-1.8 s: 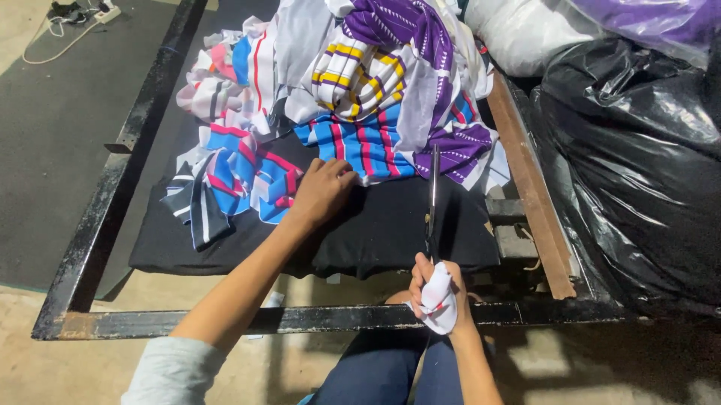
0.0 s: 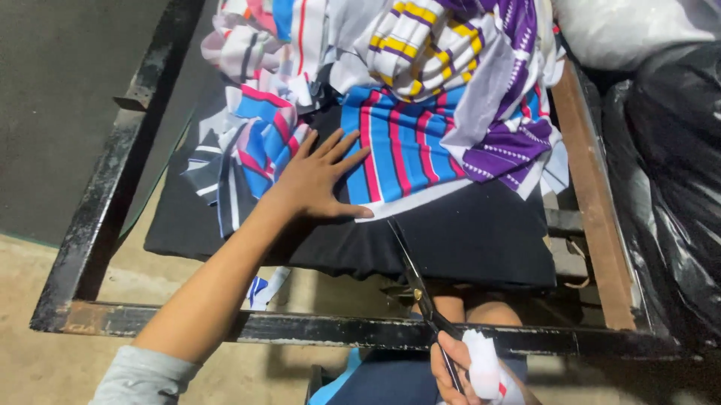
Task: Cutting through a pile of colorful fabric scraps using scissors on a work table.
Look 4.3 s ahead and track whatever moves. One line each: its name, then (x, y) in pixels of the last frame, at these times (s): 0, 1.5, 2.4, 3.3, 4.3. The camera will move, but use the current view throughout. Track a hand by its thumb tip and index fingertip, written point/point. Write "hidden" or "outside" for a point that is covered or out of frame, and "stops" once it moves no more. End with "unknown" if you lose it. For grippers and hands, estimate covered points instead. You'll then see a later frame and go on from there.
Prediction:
large black-handled scissors: (420, 292) (404, 275) stops
right hand: (447, 343)/(448, 378) (407, 310)/(426, 358) (402, 314)/(426, 355) (403, 309)/(419, 356) (396, 308)/(419, 351)

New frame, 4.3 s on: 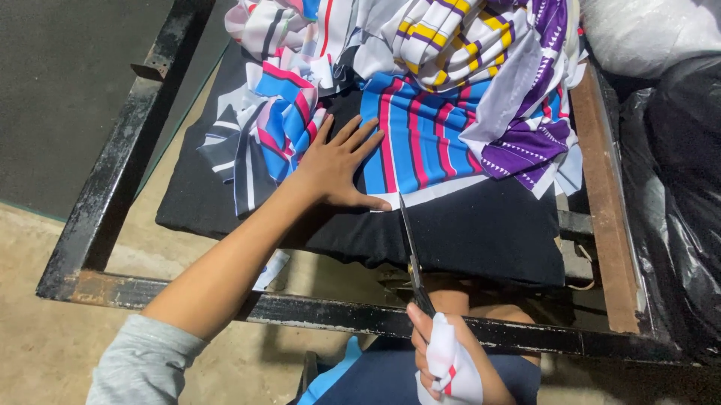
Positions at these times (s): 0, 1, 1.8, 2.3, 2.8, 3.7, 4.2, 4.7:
large black-handled scissors: (413, 267) (415, 273) (408, 243) (454, 297) (451, 283) (445, 249) (442, 254) (456, 300)
left hand: (386, 210)/(385, 131) (385, 212)/(384, 131) (385, 214)/(379, 128) (415, 224)/(418, 179) (441, 232)/(453, 200) (396, 182)/(412, 176) (395, 183)/(413, 177) (400, 214)/(407, 188)
right hand: (407, 303)/(430, 350) (415, 314)/(429, 355) (399, 269)/(420, 315) (495, 370)/(474, 389) unknown

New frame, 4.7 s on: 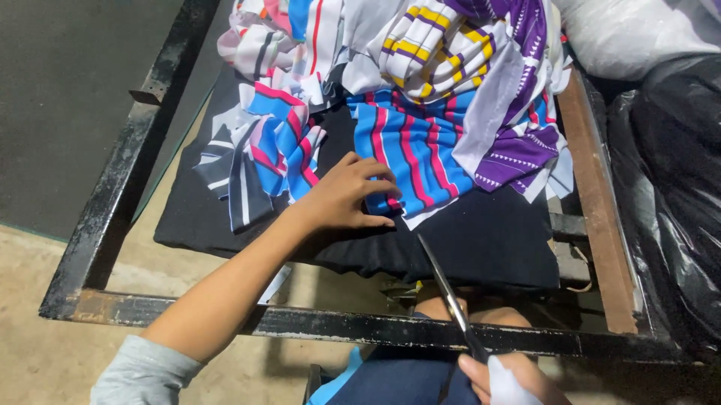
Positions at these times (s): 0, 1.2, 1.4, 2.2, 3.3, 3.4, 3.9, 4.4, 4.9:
large black-handled scissors: (454, 306) (470, 306) (459, 296) (429, 281) (430, 292) (430, 290) (422, 272) stops
left hand: (394, 223)/(399, 198) (380, 213)/(388, 201) (400, 221)/(386, 210) (389, 221)/(380, 154) (387, 225)/(374, 151) stops
right hand: (465, 364)/(487, 375) (474, 356)/(510, 382) (472, 360)/(482, 375) (451, 321)/(460, 364) (461, 332)/(446, 347) (441, 331)/(464, 374) (433, 308)/(446, 351) stops

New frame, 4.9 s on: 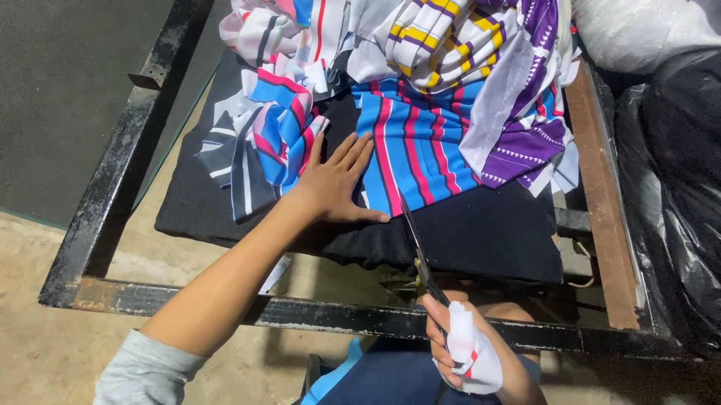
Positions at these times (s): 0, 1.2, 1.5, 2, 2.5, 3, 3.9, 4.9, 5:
large black-handled scissors: (421, 262) (418, 257) (419, 256) (418, 257) (418, 253) (414, 250) (430, 289) (430, 270) (426, 263)
left hand: (388, 219)/(374, 141) (388, 224)/(372, 143) (387, 225)/(372, 144) (386, 225)/(372, 143) (386, 226)/(371, 143) (385, 227)/(371, 143) (367, 181)/(379, 173) (388, 201)/(397, 156) (384, 206)/(391, 152)
right hand: (433, 301)/(442, 343) (426, 291)/(436, 337) (433, 293)/(438, 337) (425, 289)/(440, 335) (425, 287)/(438, 332) (428, 288)/(433, 327) (442, 328)/(451, 372) (448, 309)/(453, 352) (437, 300)/(449, 344)

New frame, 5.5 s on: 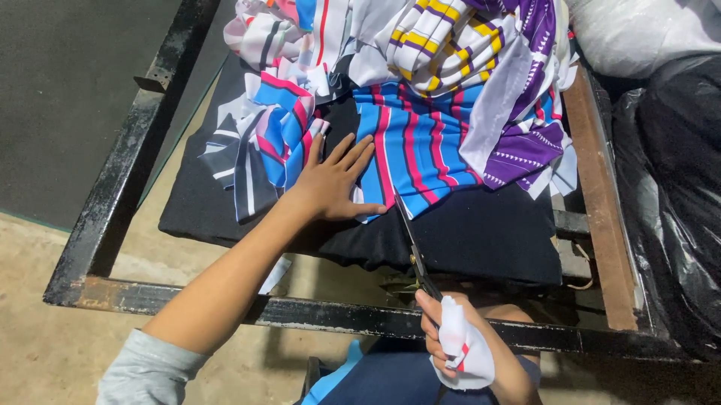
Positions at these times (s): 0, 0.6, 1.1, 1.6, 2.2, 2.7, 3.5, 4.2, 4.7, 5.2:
large black-handled scissors: (417, 259) (415, 256) (415, 251) (410, 250) (406, 238) (410, 263) (399, 230) (400, 231) (399, 233) (399, 237)
left hand: (385, 210)/(375, 143) (385, 210)/(374, 143) (385, 211)/(373, 143) (385, 212)/(372, 142) (384, 213)/(371, 143) (384, 213)/(371, 143) (382, 215)/(371, 145) (379, 196)/(370, 140) stops
right hand: (417, 291)/(436, 334) (411, 289)/(442, 320) (419, 288)/(434, 330) (406, 285)/(433, 316) (401, 267)/(423, 316) (413, 298)/(428, 335) (392, 256)/(412, 298) (398, 263)/(416, 308) (410, 276)/(411, 303) (431, 294)/(411, 312)

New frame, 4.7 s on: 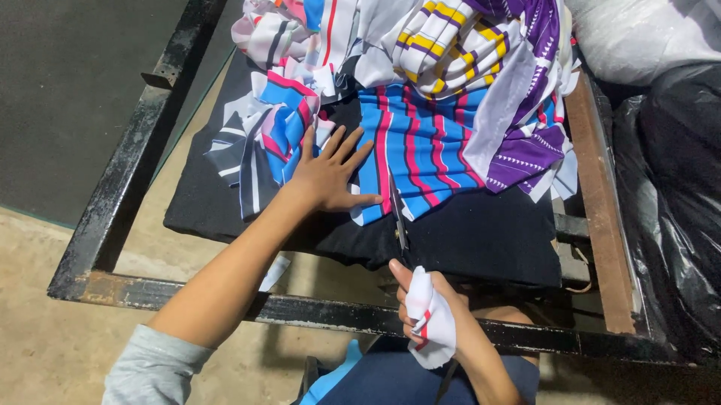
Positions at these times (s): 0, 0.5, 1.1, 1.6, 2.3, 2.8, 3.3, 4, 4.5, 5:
large black-handled scissors: (401, 233) (402, 237) (400, 234) (395, 226) (391, 221) (387, 207) (385, 208) (390, 234) (436, 253) (441, 231)
blue fabric with pink stripes: (417, 150) (415, 150) (417, 150) (416, 151) (415, 149) (415, 150) (415, 151) (415, 148) (423, 142) (425, 130)
left hand: (382, 200)/(372, 141) (381, 200)/(371, 141) (381, 201)/(371, 140) (380, 202)/(370, 140) (380, 202)/(370, 140) (380, 204)/(369, 143) (378, 206)/(369, 143) (372, 202)/(366, 144) (373, 135)/(378, 135) (390, 179)/(381, 172)
right hand: (412, 276)/(413, 303) (433, 294)/(413, 312) (394, 264)/(408, 307) (398, 263)/(404, 286) (404, 272)/(396, 289) (386, 241)/(386, 270) (378, 242)/(389, 278) (387, 263)/(394, 303) (444, 282)/(469, 321) (430, 263)/(449, 304)

